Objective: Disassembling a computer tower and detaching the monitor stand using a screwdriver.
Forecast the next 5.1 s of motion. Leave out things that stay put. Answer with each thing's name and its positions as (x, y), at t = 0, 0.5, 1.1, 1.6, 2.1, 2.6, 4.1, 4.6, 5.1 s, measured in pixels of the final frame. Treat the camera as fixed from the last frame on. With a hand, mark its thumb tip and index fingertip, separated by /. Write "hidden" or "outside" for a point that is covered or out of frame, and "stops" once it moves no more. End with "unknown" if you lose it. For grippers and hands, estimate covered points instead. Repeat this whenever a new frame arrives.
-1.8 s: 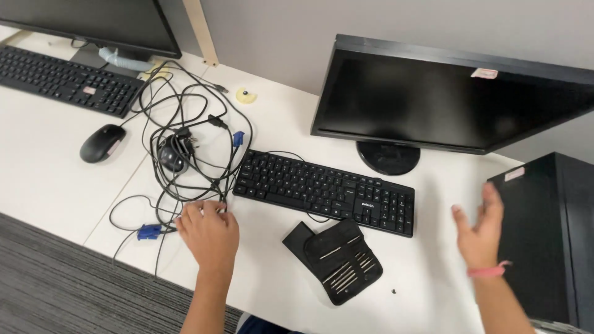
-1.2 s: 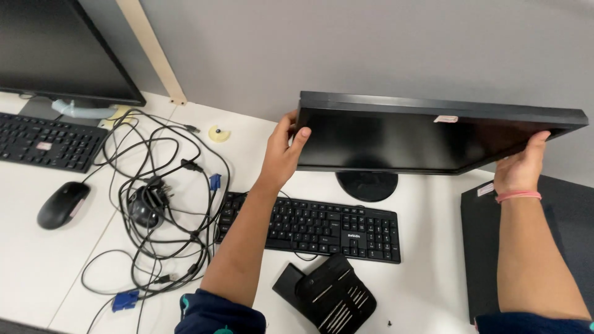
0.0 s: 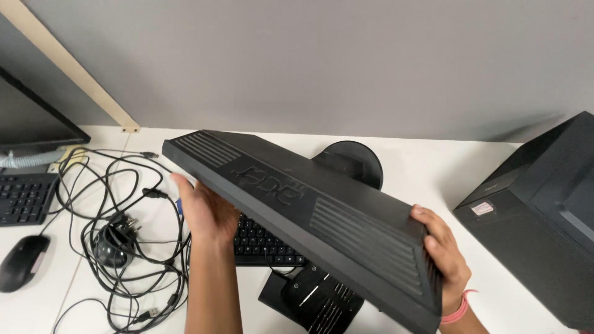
black Acer monitor with round stand: (306, 212) (290, 224) (280, 224) (277, 208) (258, 220) (296, 210) (335, 226) (329, 224) (312, 223)
left hand: (191, 171)/(219, 154) (224, 208)/(228, 202) (221, 217)/(222, 198) (206, 257)/(223, 231) (219, 265)/(238, 238) (210, 206)/(234, 193) (316, 165)/(310, 170) (315, 164)/(305, 164) (221, 243)/(210, 214)
right hand: (394, 262)/(425, 232) (330, 309)/(335, 286) (372, 229)/(351, 232) (368, 293)/(360, 257) (359, 315)/(358, 263) (339, 314)/(345, 274) (312, 300)/(309, 280) (294, 296)/(290, 287) (272, 281)/(272, 269)

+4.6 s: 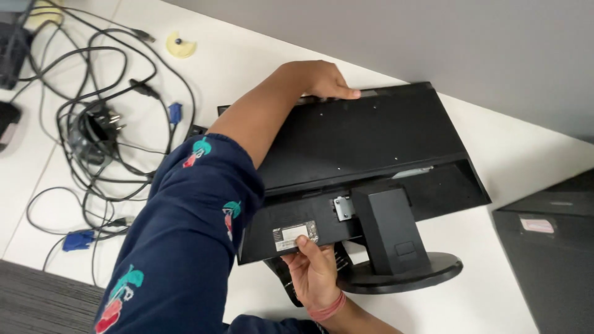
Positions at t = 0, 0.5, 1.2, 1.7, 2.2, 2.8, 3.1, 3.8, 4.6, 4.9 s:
black Acer monitor with round stand: (357, 172) (344, 174) (326, 173) (326, 172) (333, 175) stops
VGA cable with blue plugs: (111, 153) (111, 153) (111, 153) (111, 153) (99, 152) (76, 135) (28, 163) outside (1, 233) outside
black power cable: (148, 102) (148, 102) (148, 102) (148, 102) (148, 102) (148, 102) (148, 102) (148, 102) (170, 130) (165, 105)
left hand: (359, 96)/(343, 92) (238, 166)/(229, 126) (220, 194)/(213, 170) (227, 197)/(215, 173) (172, 135)/(158, 133) (97, 138)/(103, 144) (0, 154)/(26, 145) unknown
right hand: (301, 237)/(298, 226) (282, 218)/(283, 205) (266, 204)/(269, 187) (281, 275)/(273, 239) (339, 303)/(327, 289) (337, 317)/(325, 298) (343, 306)/(331, 286) (333, 303)/(322, 286) (148, 223)/(78, 211) (179, 167)/(108, 158)

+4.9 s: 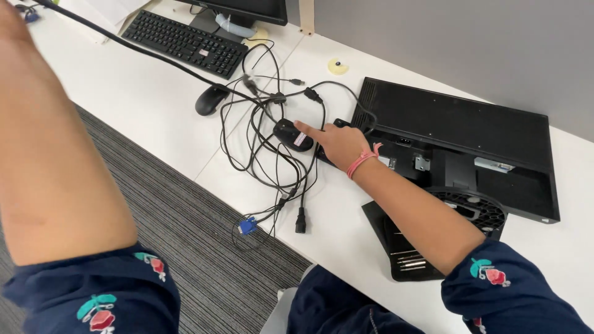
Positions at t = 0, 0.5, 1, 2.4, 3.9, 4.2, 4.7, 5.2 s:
VGA cable with blue plugs: (255, 107) (268, 90) (277, 79) (311, 160) (379, 184) (367, 175) (346, 192) (349, 188)
black power cable: (323, 107) (333, 96) (354, 83) (334, 112) stops
left hand: outside/(51, 0) (76, 72)/(110, 76) (103, 101)/(134, 103) (360, 269)/(359, 264) (345, 166)/(358, 166) (314, 151)/(332, 142) (317, 182)/(325, 175) (347, 207)/(351, 190)
right hand: (331, 139)/(297, 119) (370, 107)/(345, 81) (398, 90)/(383, 66) (372, 281)/(361, 239) outside outside (551, 295)/(526, 275) (508, 261)/(475, 258)

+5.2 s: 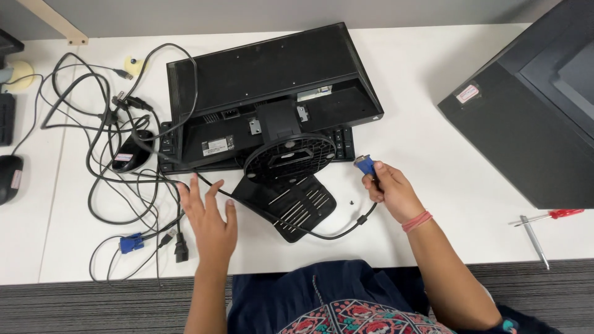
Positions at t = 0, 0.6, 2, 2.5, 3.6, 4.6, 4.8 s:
VGA cable with blue plugs: (213, 187) (209, 174) (224, 194) (230, 205) (221, 196) stops
left hand: (228, 202)/(221, 184) (304, 227)/(297, 200) (257, 107)/(254, 85) (273, 100)/(263, 75) (241, 115)/(218, 87) (244, 112)/(222, 87) (245, 112)/(222, 86)
right hand: (378, 161)/(358, 172) (356, 227)/(343, 193) (344, 98)/(342, 97) (351, 101)/(347, 98) (339, 111)/(351, 96) (335, 102)/(349, 98) (335, 104)/(348, 98)

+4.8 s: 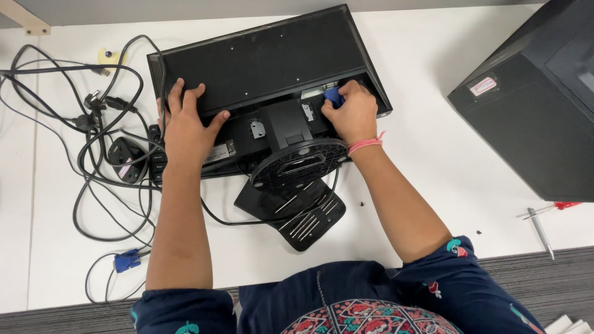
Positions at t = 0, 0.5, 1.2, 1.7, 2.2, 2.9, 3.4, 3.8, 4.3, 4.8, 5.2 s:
VGA cable with blue plugs: (210, 213) (210, 217) (212, 217) (212, 217) (209, 203) (150, 144) (152, 135) (143, 132) (130, 134) (113, 135) (136, 166)
left hand: (229, 116)/(201, 89) (228, 118)/(200, 89) (224, 123)/(200, 86) (223, 123)/(200, 86) (216, 97)/(200, 63) (319, 44)/(289, 13) (321, 54)/(287, 13) (320, 48)/(285, 8) (321, 44)/(285, 3) (310, 40)/outside (260, 123)/(240, 85)
right hand: (328, 102)/(342, 94) (326, 100)/(342, 94) (325, 96)/(340, 90) (324, 96)/(338, 91) (334, 110)/(351, 90) (345, 103)/(353, 105) (347, 96)/(352, 96) (350, 88)/(353, 90) (351, 89)/(354, 84) (353, 84)/(353, 80) (330, 89)/(350, 84)

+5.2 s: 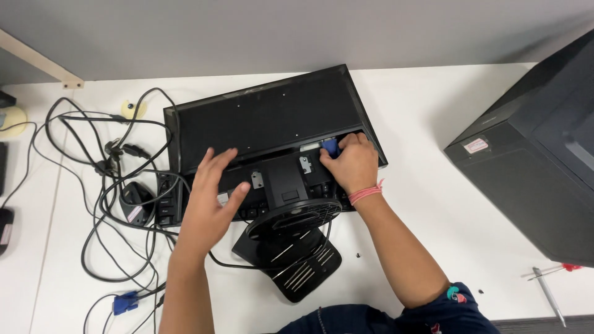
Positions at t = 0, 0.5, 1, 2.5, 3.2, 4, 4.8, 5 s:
VGA cable with blue plugs: (139, 218) (128, 233) (118, 240) (106, 262) (72, 251) (44, 257) stops
black screwdriver bit case: (294, 263) (294, 263) (294, 263) (294, 263) (294, 263) (293, 262) (291, 249) (274, 257)
left hand: (253, 189)/(239, 154) (243, 235)/(226, 210) (245, 225)/(228, 205) (121, 253)/(88, 254) (140, 241)/(114, 228) (247, 288)/(220, 269) (271, 268)/(263, 256) (249, 279)/(250, 266)
right hand: (323, 152)/(342, 148) (316, 154)/(340, 148) (317, 159)/(338, 155) (311, 296)/(300, 277) (341, 282)/(335, 271) (328, 283)/(324, 258) (297, 220)/(290, 194) (300, 217)/(295, 193)

